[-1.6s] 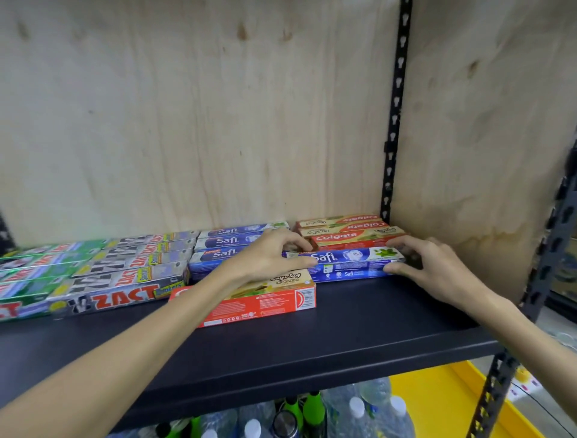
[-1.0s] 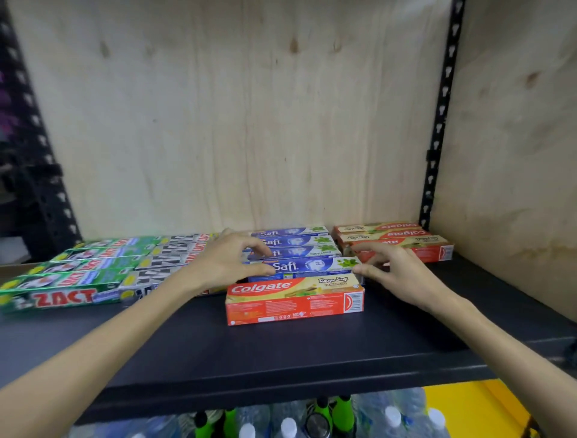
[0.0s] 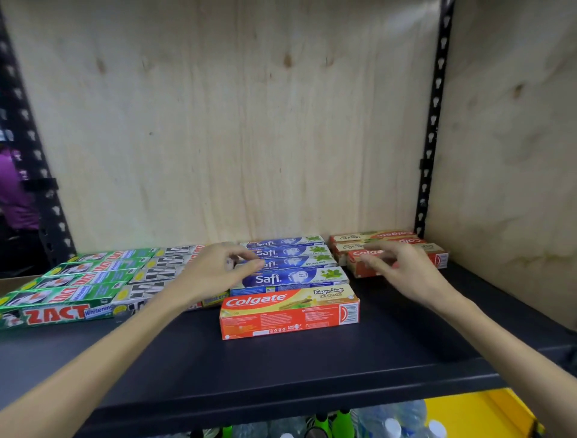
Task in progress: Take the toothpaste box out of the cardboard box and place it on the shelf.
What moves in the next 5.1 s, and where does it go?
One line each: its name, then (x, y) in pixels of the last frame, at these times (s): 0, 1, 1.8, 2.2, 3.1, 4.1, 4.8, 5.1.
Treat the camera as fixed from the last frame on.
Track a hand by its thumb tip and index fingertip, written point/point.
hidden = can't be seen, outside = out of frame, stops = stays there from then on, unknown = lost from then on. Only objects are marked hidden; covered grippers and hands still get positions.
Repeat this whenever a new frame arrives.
red Colgate toothpaste box: (372, 237) (385, 238) (408, 246) (351, 244) (266, 265) (320, 240) (366, 242) (367, 243)
red Colgate toothpaste box: (379, 244) (385, 246) (406, 270) stops
red Colgate toothpaste box: (397, 258) (400, 266) (435, 292) stops
left hand: (264, 261)/(261, 259) (362, 241)/(342, 253) (389, 249)/(362, 234) (319, 234)/(300, 218) (283, 273)/(277, 274) (286, 244)/(282, 222) (339, 248)/(335, 235) (340, 247)/(333, 236)
right hand: (363, 257)/(363, 245) (391, 238)/(405, 238) (437, 247)/(450, 238) (394, 249)/(409, 233) (262, 307)/(274, 296) (348, 240)/(352, 215) (390, 245)/(401, 224) (392, 248)/(406, 221)

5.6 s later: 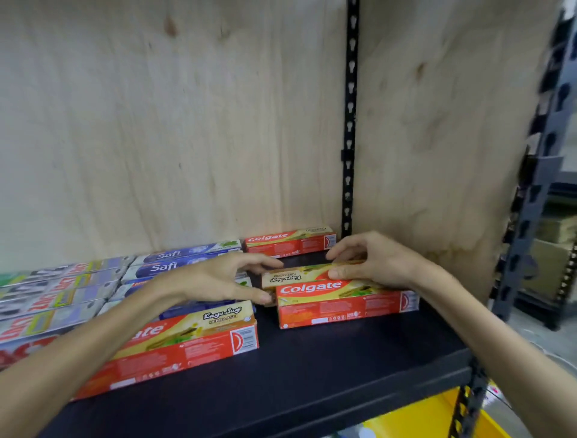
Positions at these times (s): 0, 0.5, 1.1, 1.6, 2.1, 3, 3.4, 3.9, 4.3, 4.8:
red Colgate toothpaste box: (325, 274) (325, 267) (231, 266) (174, 277) (161, 279) (173, 269) (186, 261) (298, 247) (295, 252) (294, 253)
left hand: (272, 299)/(285, 267) (281, 269)/(287, 251) (169, 267)/(182, 248) (111, 272)/(109, 252) (158, 278)/(156, 279) (114, 291)/(135, 259) (133, 279)/(131, 251) (263, 256)/(253, 239) (266, 260)/(252, 236) (267, 259)/(251, 245)
right hand: (325, 275)/(328, 260) (330, 271)/(324, 244) (253, 266)/(252, 235) (223, 290)/(234, 257) (180, 313)/(214, 279) (207, 270)/(228, 225) (217, 262)/(234, 230) (323, 253)/(333, 228) (318, 260)/(331, 234) (315, 259)/(331, 236)

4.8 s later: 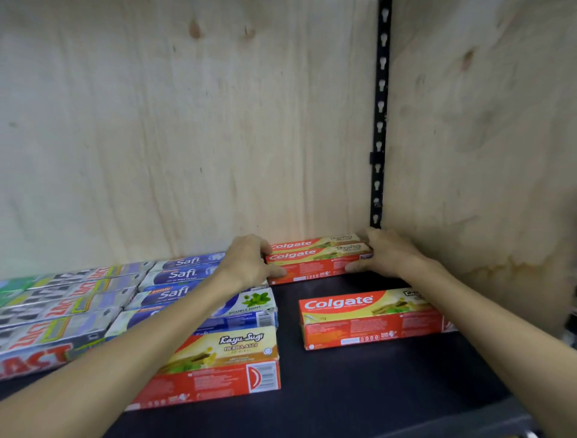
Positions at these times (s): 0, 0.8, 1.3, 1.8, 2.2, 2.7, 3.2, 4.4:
red Colgate toothpaste box: (376, 318) (339, 289) (325, 275) stops
red Colgate toothpaste box: (189, 370) (189, 370) (189, 370) (189, 370) (189, 370) (182, 371) (341, 352) (339, 290)
left hand: (289, 268)/(272, 252) (317, 302)/(296, 275) (300, 282)/(273, 254) (300, 264)/(279, 255) (238, 287)/(240, 283) (96, 389)/(112, 334) (268, 402)/(260, 358) (304, 291)/(275, 264)
right hand: (342, 269)/(359, 245) (371, 294)/(379, 260) (360, 271)/(375, 238) (360, 271)/(381, 242) (333, 306)/(350, 271) (242, 384)/(249, 323) (407, 350)/(390, 306) (372, 290)/(397, 255)

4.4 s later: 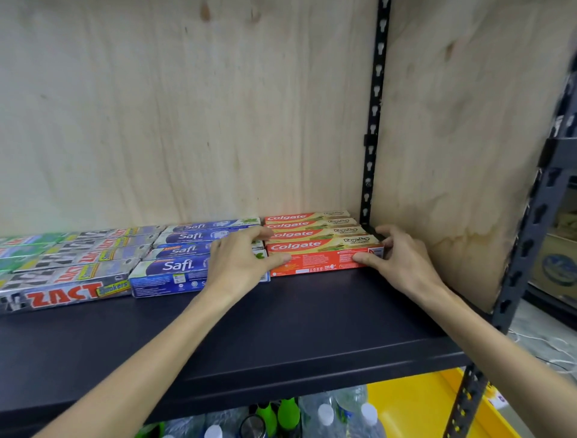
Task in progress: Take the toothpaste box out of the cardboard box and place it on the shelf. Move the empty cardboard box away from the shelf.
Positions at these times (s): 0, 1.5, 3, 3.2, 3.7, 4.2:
red Colgate toothpaste box: (325, 255) (323, 255) (321, 273) hidden hidden hidden
left hand: (293, 252)/(271, 231) (231, 280)/(226, 244) outside outside outside outside
right hand: (352, 255)/(378, 228) (345, 259)/(376, 226) outside outside outside outside

